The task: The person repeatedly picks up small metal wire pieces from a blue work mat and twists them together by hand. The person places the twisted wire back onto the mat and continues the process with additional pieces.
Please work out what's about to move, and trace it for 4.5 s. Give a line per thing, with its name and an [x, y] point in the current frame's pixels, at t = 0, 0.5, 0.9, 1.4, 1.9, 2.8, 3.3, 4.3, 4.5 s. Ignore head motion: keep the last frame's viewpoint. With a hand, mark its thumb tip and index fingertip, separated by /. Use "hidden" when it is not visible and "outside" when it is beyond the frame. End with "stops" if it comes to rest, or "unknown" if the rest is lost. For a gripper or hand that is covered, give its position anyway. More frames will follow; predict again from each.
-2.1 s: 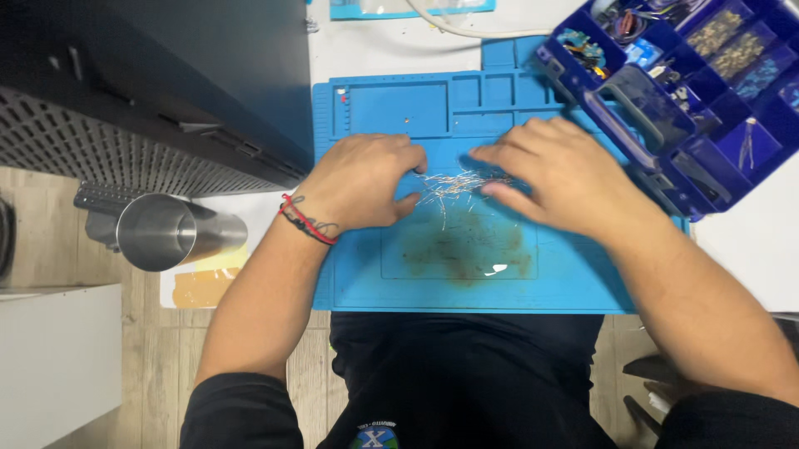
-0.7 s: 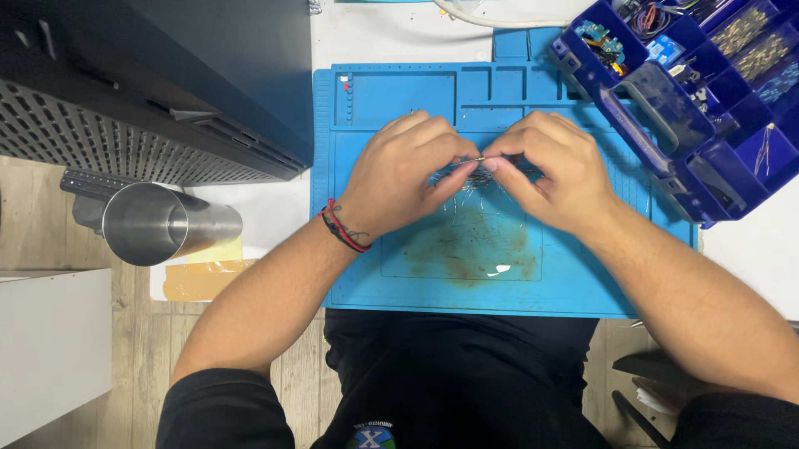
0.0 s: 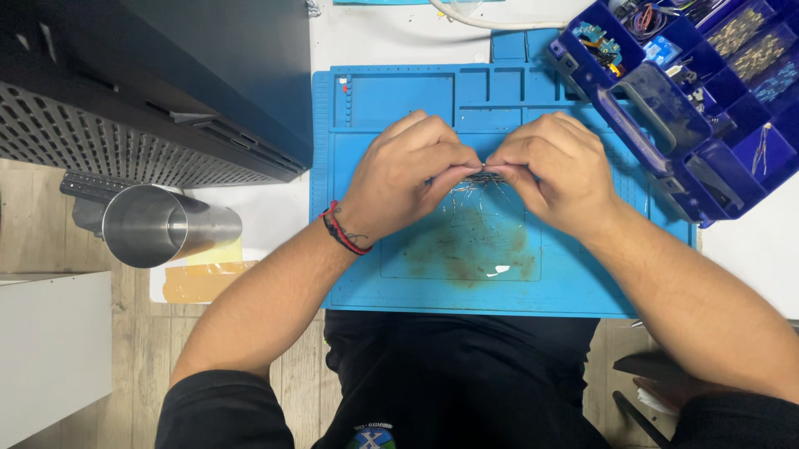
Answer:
small wire-leaded component: [483, 166] [536, 129] hidden hidden hidden hidden hidden hidden hidden
left hand: [476, 163]/[479, 164] [483, 167]/[480, 146] [489, 178]/[483, 168] [447, 188]/[480, 147] [449, 168]/[437, 168] [445, 175]/[442, 168] [468, 162]/[463, 166] [479, 167]/[479, 152] [480, 159]/[477, 139]
right hand: [492, 158]/[494, 162] [539, 131]/[556, 136] outside [785, 42]/outside [477, 166]/[481, 159] [471, 171]/[481, 170] [484, 157]/[489, 156] [486, 160]/[513, 172] [579, 129]/[594, 143]

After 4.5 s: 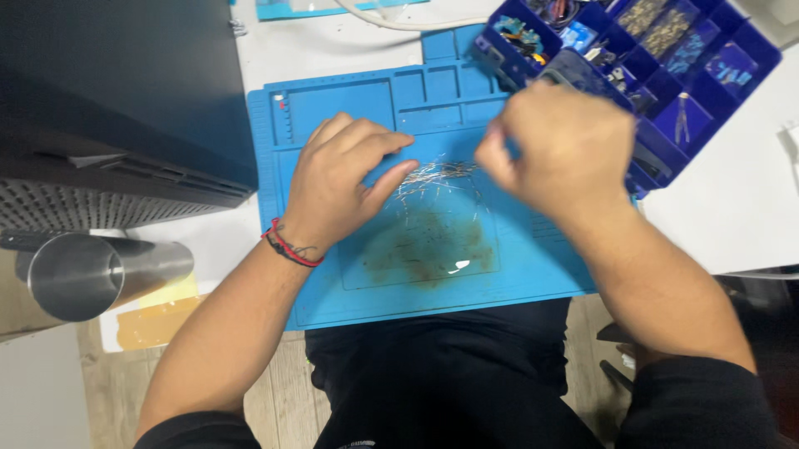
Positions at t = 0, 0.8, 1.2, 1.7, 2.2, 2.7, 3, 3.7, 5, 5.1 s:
left hand: [415, 163]/[408, 143] [417, 180]/[411, 157] [410, 184]/[406, 176] [405, 178]/[399, 179] [414, 168]/[407, 167] [414, 173]/[411, 171] [417, 184]/[418, 184] [422, 177]/[415, 167] [419, 171]/[417, 168] [418, 169]/[417, 163]
right hand: [506, 121]/[522, 132] outside/[696, 55] [447, 164]/[453, 146] [430, 175]/[426, 152] [427, 166]/[430, 161] [426, 167]/[428, 164] [432, 166]/[442, 174] [434, 161]/[435, 164] [428, 160]/[431, 164] [423, 161]/[428, 161]

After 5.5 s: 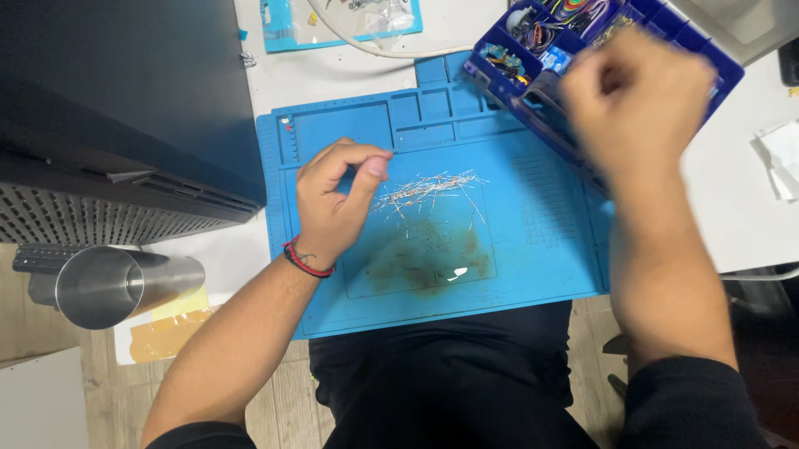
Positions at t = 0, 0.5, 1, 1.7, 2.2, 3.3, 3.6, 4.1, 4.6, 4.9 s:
left hand: [379, 159]/[388, 162] [372, 181]/[393, 182] [386, 391]/[357, 302] [365, 297]/[347, 282] [380, 206]/[381, 192] [395, 186]/[394, 188] [397, 187]/[396, 188] [399, 187]/[398, 187] [398, 185]/[389, 182] [400, 189]/[396, 174]
right hand: [595, 57]/[609, 89] [668, 14]/[686, 70] [734, 219]/[687, 256] [509, 256]/[531, 251] [411, 198]/[419, 189] [409, 184]/[410, 181] [406, 184]/[407, 179] [408, 181]/[410, 182] stops

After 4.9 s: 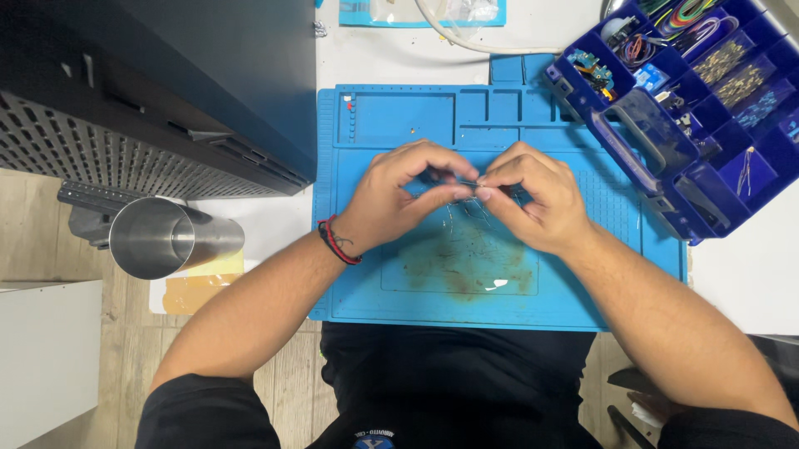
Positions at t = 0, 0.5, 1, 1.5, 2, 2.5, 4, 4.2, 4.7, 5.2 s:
left hand: [469, 192]/[470, 176] [474, 196]/[478, 196] [467, 190]/[478, 189] [472, 193]/[480, 186] [469, 191]/[471, 186] [474, 193]/[479, 186] [468, 196]/[469, 193] [465, 188]/[467, 186] [469, 182]/[476, 179] [474, 187]/[472, 179]
right hand: [479, 186]/[480, 185] [479, 187]/[483, 187] [477, 189]/[485, 189] [481, 187]/[490, 188] [479, 187]/[485, 187] [478, 179]/[485, 186] [479, 184]/[477, 187] [478, 178]/[476, 183] [485, 176]/[479, 180] outside

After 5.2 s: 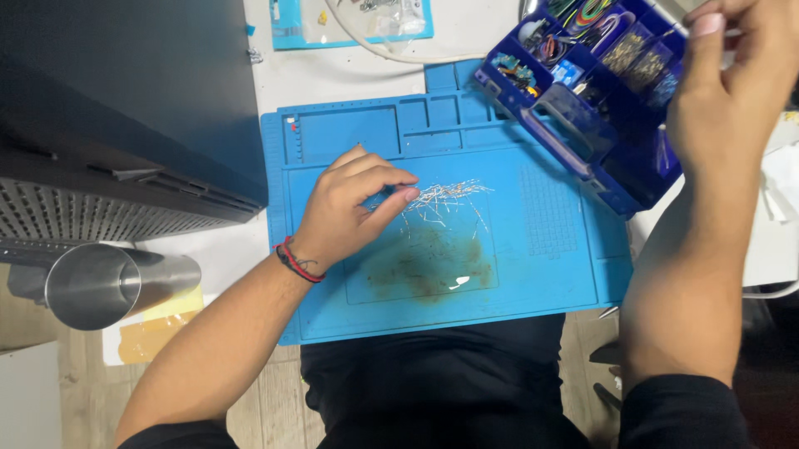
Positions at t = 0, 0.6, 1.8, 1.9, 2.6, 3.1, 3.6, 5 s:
pile of thin metal wire pieces: [439, 195] [439, 195] [414, 199] [414, 198] [422, 196] [418, 198] [418, 192] [413, 194]
left hand: [416, 193]/[414, 185] [418, 193]/[416, 192] [415, 211]/[412, 190] [413, 214]/[412, 190] [403, 205]/[403, 203] [401, 202]/[394, 203] [401, 188]/[393, 195] [417, 198]/[420, 189]
right hand: [717, 13]/[699, 29] [672, 39]/outside [423, 212]/[425, 178] [425, 214]/[425, 179] [433, 209]/[434, 175] [440, 199]/[448, 195] [445, 199]/[435, 182] [429, 185]/[430, 188]

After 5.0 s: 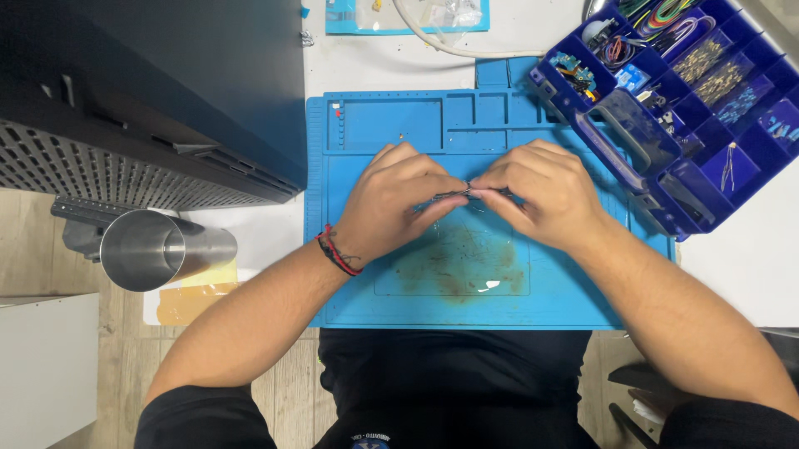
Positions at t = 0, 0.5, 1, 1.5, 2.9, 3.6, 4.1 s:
left hand: [460, 197]/[465, 188] [459, 192]/[450, 202] [455, 188]/[456, 189] [441, 172]/[437, 172] [451, 190]/[457, 186] [454, 191]/[459, 190] [454, 186]/[456, 183]
right hand: [473, 185]/[475, 188] [470, 189]/[480, 198] [471, 181]/[482, 187] [464, 190]/[470, 167] [468, 184]/[473, 179] [465, 187]/[471, 191] [487, 176]/[489, 180]

